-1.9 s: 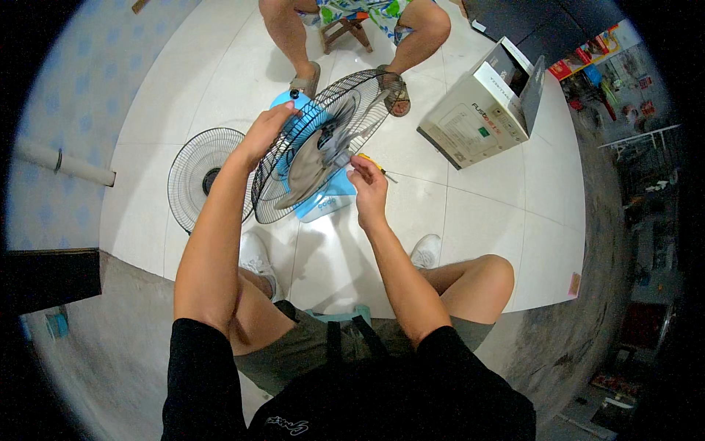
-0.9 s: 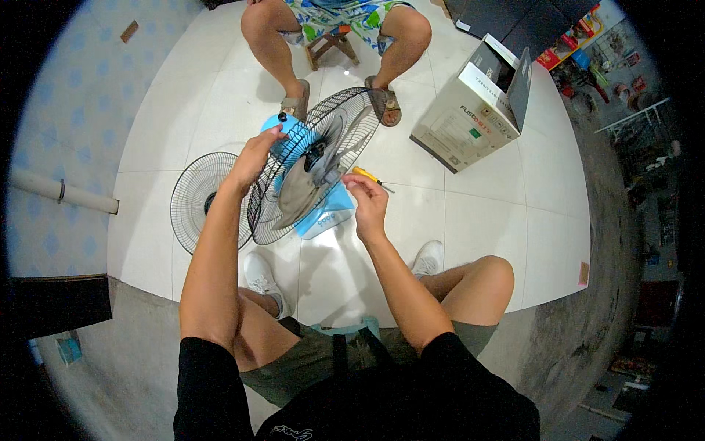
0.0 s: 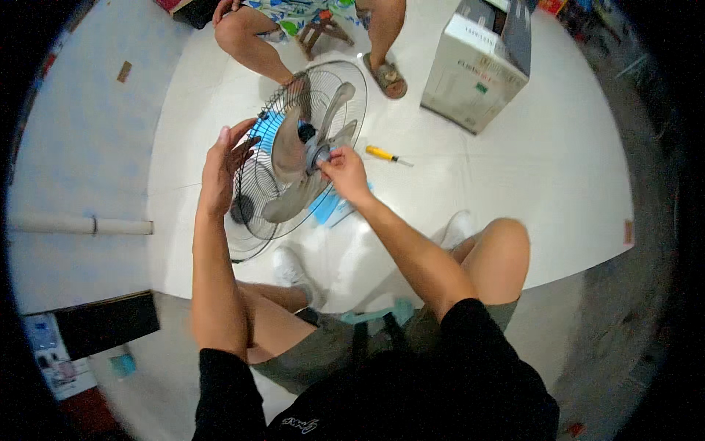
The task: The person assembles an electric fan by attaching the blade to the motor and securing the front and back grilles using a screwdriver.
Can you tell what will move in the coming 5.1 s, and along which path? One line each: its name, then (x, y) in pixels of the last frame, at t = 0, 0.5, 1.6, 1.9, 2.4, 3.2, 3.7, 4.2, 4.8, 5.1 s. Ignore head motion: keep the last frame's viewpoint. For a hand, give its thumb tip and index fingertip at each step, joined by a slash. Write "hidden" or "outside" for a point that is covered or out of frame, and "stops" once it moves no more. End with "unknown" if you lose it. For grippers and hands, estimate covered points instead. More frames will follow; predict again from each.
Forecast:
left hand: (231, 128)/(257, 123) (262, 174)/(233, 138) (256, 188)/(251, 189) (254, 187)/(250, 188) (258, 190)/(252, 188) stops
right hand: (317, 160)/(328, 156) (317, 153)/(320, 159) (314, 158)/(321, 166) (315, 156)/(325, 158) (315, 158)/(323, 173) (313, 158)/(322, 174) (321, 150)/(320, 171) (316, 158)/(325, 173) (321, 150)/(317, 171) (320, 151)/(320, 170)

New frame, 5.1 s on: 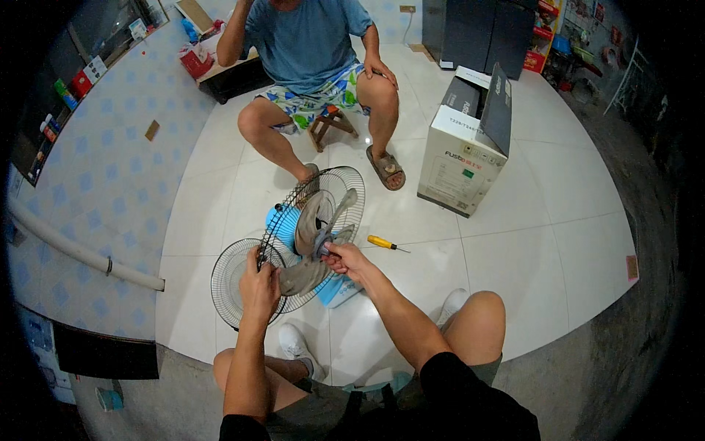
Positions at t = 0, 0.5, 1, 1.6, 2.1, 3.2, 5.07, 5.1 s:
black wire front grille: (239, 282) (239, 282) (239, 282) (239, 282) (239, 282) (255, 286) (357, 347) (360, 342)
left hand: (277, 268)/(270, 267) (277, 268)/(270, 265) (277, 269)/(270, 266) (283, 273)/(274, 266) (213, 301)/(202, 279) (266, 328)/(267, 328) (312, 358)/(310, 349) (312, 356)/(309, 349)
right hand: (325, 240)/(325, 256) (322, 243)/(327, 257) (327, 239)/(324, 257) (341, 253)/(339, 267) (388, 286)/(392, 289) (391, 318)/(394, 311) (391, 311)/(399, 309) (396, 304)/(403, 303)

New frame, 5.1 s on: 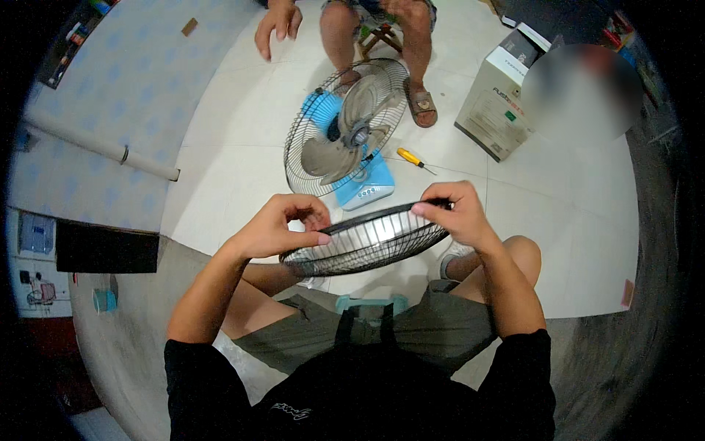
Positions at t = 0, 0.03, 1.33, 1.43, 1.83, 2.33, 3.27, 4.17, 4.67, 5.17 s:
blue electric fan with rear grille and blade: (344, 128) (344, 128) (344, 128) (344, 128) (340, 126) (342, 129) (330, 148) stops
black wire front grille: (368, 240) (373, 236) (374, 188) (373, 188) (386, 193) (404, 198) (343, 184) (365, 189) (365, 214) (368, 218)
left hand: (323, 234)/(322, 224) (323, 233)/(321, 226) (338, 207)/(341, 181) (328, 194)/(324, 164) (298, 156)/(290, 122) (279, 157)/(288, 119) (269, 184)/(280, 139) (303, 219)/(317, 213) (308, 225)/(316, 213) (306, 219)/(321, 210)
right hand: (417, 200)/(423, 202) (423, 194)/(429, 196) (411, 164)/(425, 158) (416, 158)/(429, 154) (422, 156)/(439, 154) (447, 164)/(462, 162) (393, 139)/(404, 141) (388, 141)/(398, 138) (386, 183)/(393, 170) (395, 199)/(410, 180)

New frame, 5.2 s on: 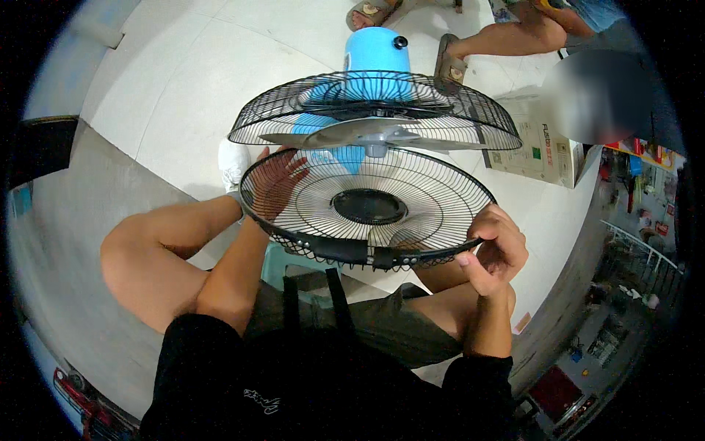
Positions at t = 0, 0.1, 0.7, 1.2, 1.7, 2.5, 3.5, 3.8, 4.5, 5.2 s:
blue electric fan with rear grille and blade: (374, 104) (374, 104) (374, 104) (374, 104) (374, 104) (374, 104) (374, 104) (374, 104) (368, 98) (349, 101)
black wire front grille: (369, 206) (369, 209) (376, 207) (376, 163) (378, 155) (369, 147) (370, 143) (369, 144) (372, 149) (358, 148)
left hand: (268, 150)/(292, 146) (265, 148)/(291, 144) (265, 149)/(293, 144) (297, 168)/(294, 146) (270, 151)/(284, 140) (262, 149)/(278, 136) (264, 141)/(283, 134) (264, 141)/(281, 134) (272, 137)/(287, 126) (268, 131)/(288, 121)
right hand: (452, 253)/(475, 235) (453, 262)/(477, 243) (467, 243)/(490, 225) (487, 157)/(505, 146) (491, 145)/(512, 134) (483, 133)/(511, 123) (475, 129)/(509, 123) (472, 135)/(505, 128) (488, 139)/(503, 123) (504, 148)/(507, 105)

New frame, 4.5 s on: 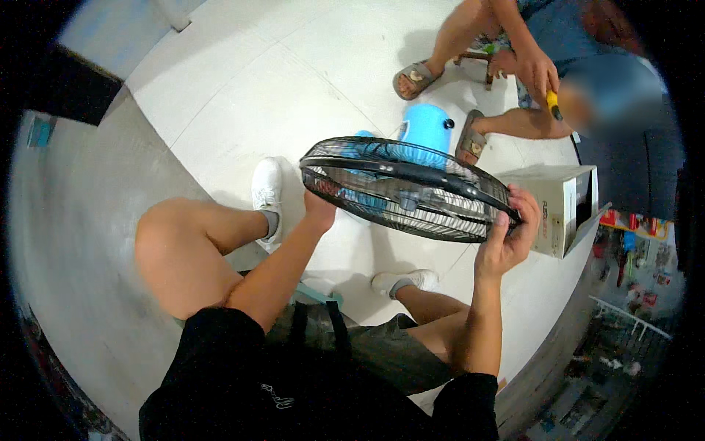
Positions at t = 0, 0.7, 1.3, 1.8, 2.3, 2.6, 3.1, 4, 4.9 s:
blue electric fan with rear grille and blade: (414, 160) (386, 157) (386, 154) (390, 159) (397, 162) (403, 162) (461, 184) (477, 212) (441, 185)
black wire front grille: (405, 202) (397, 198) (397, 196) (393, 198) (399, 198) (401, 198) (415, 200) (413, 201) (380, 183)
left hand: (312, 171)/(327, 164) (312, 164)/(332, 161) (302, 152)/(325, 147) (304, 159)/(308, 143) (303, 156)/(309, 145) (307, 163)/(312, 150) (366, 199)/(357, 128) (330, 180)/(318, 104) (288, 151)/(283, 88)
right hand: (500, 207)/(512, 197) (511, 214)/(516, 184) (508, 205)/(514, 187) (498, 199)/(509, 183) (495, 195)/(509, 180) (501, 198)/(514, 182) (490, 196)/(507, 178) (495, 215)/(487, 198) (449, 203)/(443, 193)

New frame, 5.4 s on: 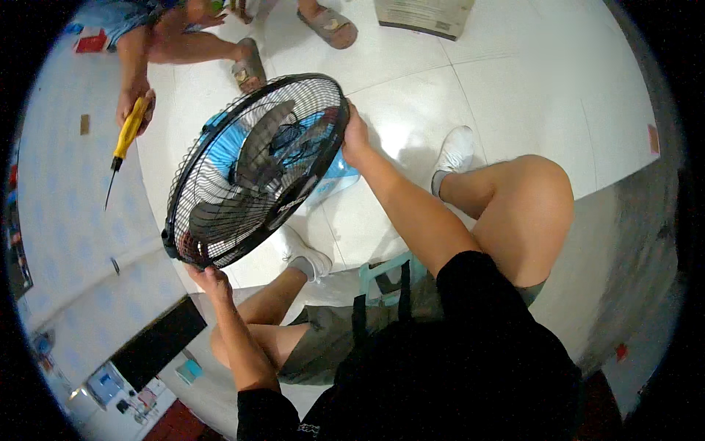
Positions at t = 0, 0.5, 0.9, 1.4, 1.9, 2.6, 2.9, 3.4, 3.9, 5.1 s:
blue electric fan with rear grille and blade: (248, 158) (243, 157) (245, 151) (249, 150) (180, 224) (175, 204) (199, 166) (217, 154) (211, 157) (200, 162)
black wire front grille: (268, 185) (271, 175) (280, 159) (282, 158) (201, 235) (201, 215) (222, 187) (239, 172) (232, 180) (221, 184)
yellow-handled screwdriver: (126, 138) (126, 138) (126, 138) (126, 138) (126, 138) (150, 102) (217, 98) (241, 113) (212, 156) (187, 162)
left hand: (203, 262)/(186, 241) (235, 249)/(201, 222) (260, 242)/(215, 224) (235, 241)/(188, 226) (206, 244)/(173, 230) (190, 233)/(166, 217) (198, 230)/(178, 216) (203, 242)/(187, 230) (203, 252)/(186, 234) (212, 239)/(186, 223)
right hand: (347, 97)/(330, 100) (360, 62)/(342, 62) (333, 33)/(321, 38) (343, 33)/(340, 36) (131, 130)/(114, 123) (121, 98)/(131, 73) (232, 120)/(198, 72) (243, 93)/(247, 61) (210, 136)/(212, 92) (197, 174)/(167, 108)

